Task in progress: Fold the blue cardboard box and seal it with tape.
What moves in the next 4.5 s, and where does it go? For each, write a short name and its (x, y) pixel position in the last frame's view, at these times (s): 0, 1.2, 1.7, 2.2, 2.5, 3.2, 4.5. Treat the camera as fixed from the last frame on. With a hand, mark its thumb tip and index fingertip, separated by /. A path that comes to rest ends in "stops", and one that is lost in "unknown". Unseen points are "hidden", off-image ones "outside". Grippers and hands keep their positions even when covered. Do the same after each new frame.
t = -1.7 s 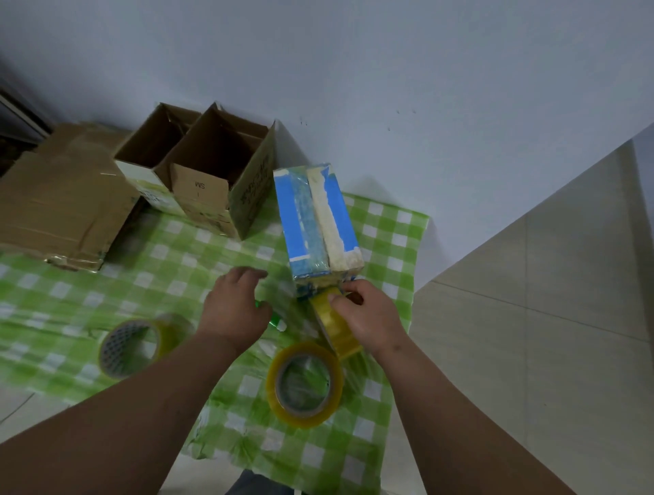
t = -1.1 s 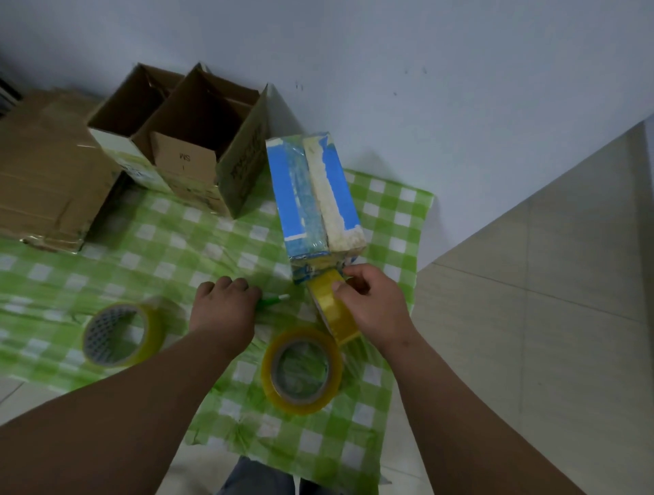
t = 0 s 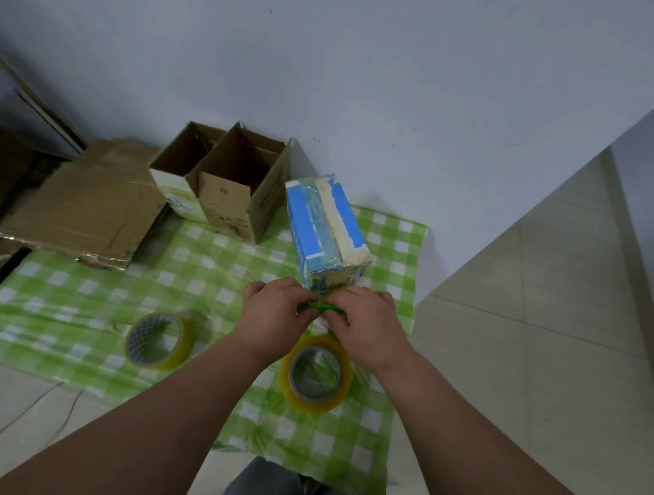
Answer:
yellowish packing tape roll: hidden (352, 324) (352, 322) (354, 321) (356, 323) (346, 334) (292, 277)
green utility knife: (324, 307) (366, 292) (358, 286) (385, 280) (373, 288) (385, 281) hidden
left hand: (318, 304)/(323, 291) (334, 298)/(334, 298) (336, 292)/(339, 297) (341, 292)/(341, 298) (342, 292)/(341, 298) (344, 287)/(343, 293) (322, 269)/(284, 265)
right hand: (324, 308)/(320, 301) (359, 293)/(356, 285) (353, 283)/(353, 279) (380, 277)/(381, 275) (366, 287)/(363, 285) (385, 285)/(380, 279) (329, 260)/(352, 222)

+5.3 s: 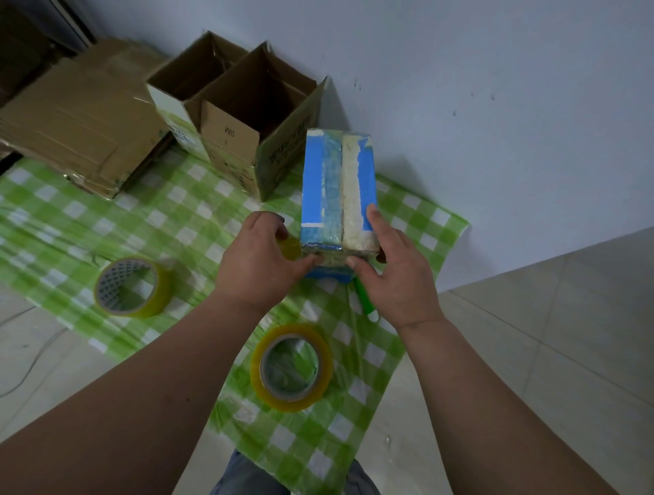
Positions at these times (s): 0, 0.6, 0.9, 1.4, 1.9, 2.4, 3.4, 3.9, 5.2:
yellowish packing tape roll: (289, 251) (251, 306) (277, 308) (316, 306) (370, 319) (395, 298) (420, 274) (452, 255) (417, 255)
left hand: (319, 256)/(285, 233) (242, 249)/(242, 261) (245, 252)/(248, 261) (248, 245)/(255, 257) (243, 238)/(245, 232) (263, 219)/(258, 224) (279, 205)/(275, 211) (264, 213)/(266, 224) (295, 231)/(281, 251)
right hand: (350, 259)/(375, 205) (357, 281)/(365, 282) (261, 330)/(277, 316) (309, 324)/(325, 309) (374, 292)/(402, 312) (395, 278)/(416, 290) (427, 271)/(439, 267) (426, 209)/(449, 231) (384, 220)/(404, 232)

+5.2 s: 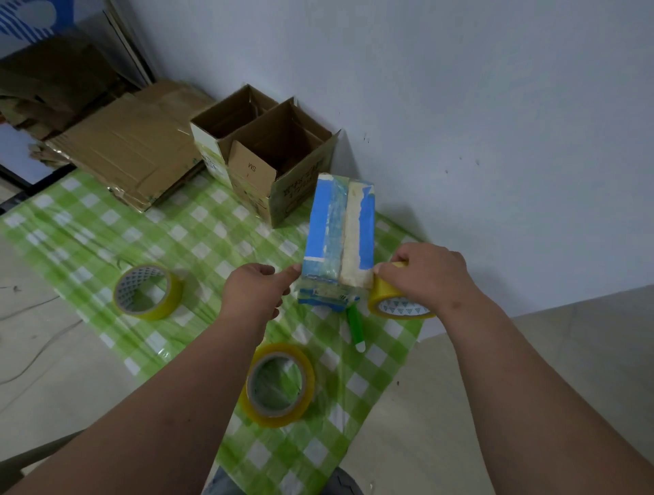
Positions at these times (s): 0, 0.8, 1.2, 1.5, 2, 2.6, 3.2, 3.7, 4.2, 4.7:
yellowish packing tape roll: (402, 292) (391, 294) (385, 286) (382, 283) (377, 279) (372, 275) (373, 277) (366, 287) (323, 314) (315, 314)
left hand: (295, 258)/(281, 275) (304, 265)/(298, 241) (315, 278)/(304, 263) (318, 279)/(305, 259) (312, 275)/(307, 247) (307, 269)/(303, 241) (321, 278)/(302, 252) (307, 251)/(296, 210) (312, 272)/(279, 211) (306, 265)/(277, 201)
right hand: (375, 258)/(393, 270) (360, 280)/(380, 276) (347, 289)/(374, 271) (347, 287)/(370, 272) (339, 284)/(364, 267) (329, 276)/(362, 269) (336, 283)/(361, 265) (339, 276)/(354, 263) (308, 297)/(320, 268) (313, 311)/(310, 305)

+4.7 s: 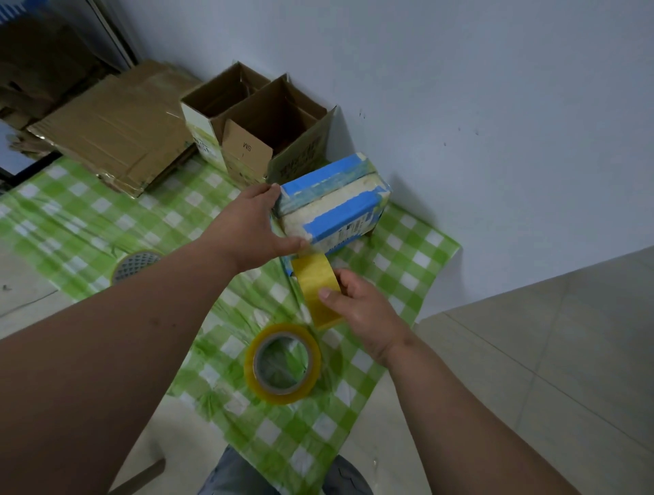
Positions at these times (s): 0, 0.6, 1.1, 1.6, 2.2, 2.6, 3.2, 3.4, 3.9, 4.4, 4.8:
yellowish packing tape roll: (319, 290) (326, 310) (319, 293) (318, 300) (314, 284) (302, 287) (299, 281) (300, 283) (298, 286) (288, 291) (283, 287)
green utility knife: hidden hidden hidden hidden (356, 296) (357, 292) (327, 252) (308, 246) (300, 242) (300, 240) (308, 236)
left hand: (308, 242)/(275, 179) (308, 241)/(274, 179) (294, 225)/(283, 256) (311, 276)/(283, 234) (301, 245)/(295, 254) (298, 249)/(299, 248) (287, 248)/(293, 247) (286, 251)/(295, 249) (290, 247)/(297, 250) (289, 244)/(294, 251) (283, 239)/(289, 247)
right hand: (317, 287)/(314, 282) (323, 272)/(327, 294) (324, 284)/(313, 283) (325, 291)/(313, 287) (360, 293)/(361, 285) (355, 303)/(363, 297) (334, 257)/(323, 244) (314, 247)/(308, 237) (305, 237)/(305, 235) (313, 233)/(308, 234) (323, 228)/(318, 228)

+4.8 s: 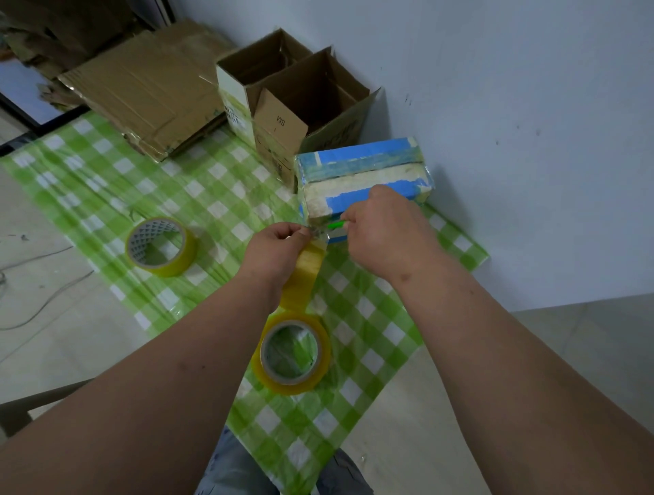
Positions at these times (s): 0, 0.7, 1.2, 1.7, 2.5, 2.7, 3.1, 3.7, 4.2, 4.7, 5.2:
yellowish packing tape roll: (301, 275) (306, 283) (304, 281) (304, 282) (276, 262) (278, 255) (280, 245) (277, 240) (279, 237) (276, 237) (274, 238)
green utility knife: (337, 225) (331, 231) (348, 237) (335, 229) (350, 277) (349, 298) stops
left hand: (308, 225)/(313, 234) (319, 234)/(320, 244) (318, 231)/(318, 239) (316, 233)/(317, 241) (277, 201)/(279, 221) (311, 212)/(288, 224) (308, 214)/(291, 221) (301, 202)/(292, 215) (307, 208)/(296, 214) (305, 210)/(291, 212) (291, 202)/(281, 202)
right hand: (353, 218)/(347, 217) (335, 223)/(329, 220) (345, 230)/(340, 224) (333, 221)/(328, 214) (364, 296)/(352, 263) (365, 267)/(360, 245) (320, 222)/(341, 170) (329, 210)/(346, 174) (332, 210)/(346, 176) (403, 180)/(419, 158) (384, 196)/(433, 160)

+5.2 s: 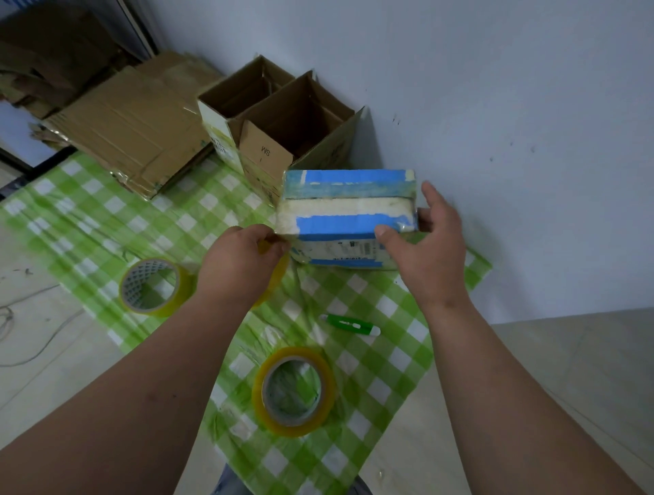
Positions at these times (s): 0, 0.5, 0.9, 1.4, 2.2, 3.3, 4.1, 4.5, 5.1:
blue cardboard box: (347, 217) (339, 242) (371, 230) (351, 241) stops
yellowish packing tape roll: (268, 274) (260, 280) (253, 277) (262, 282) (353, 303) (447, 345) (442, 330) (454, 317) (463, 288)
left hand: (283, 235)/(273, 234) (270, 233)/(269, 239) (264, 221)/(264, 234) (252, 208)/(268, 217) (303, 213)/(317, 217) (327, 256)/(292, 215) (304, 283)/(302, 261) (295, 279)/(296, 261) (295, 254)/(278, 240)
right hand: (377, 226)/(426, 183) (351, 283)/(390, 222) (349, 244)/(409, 223) (363, 255)/(386, 225) (354, 327)/(355, 324) (413, 310)/(455, 330) (436, 304)/(469, 325) (439, 283)/(473, 311) (428, 251)/(444, 267)

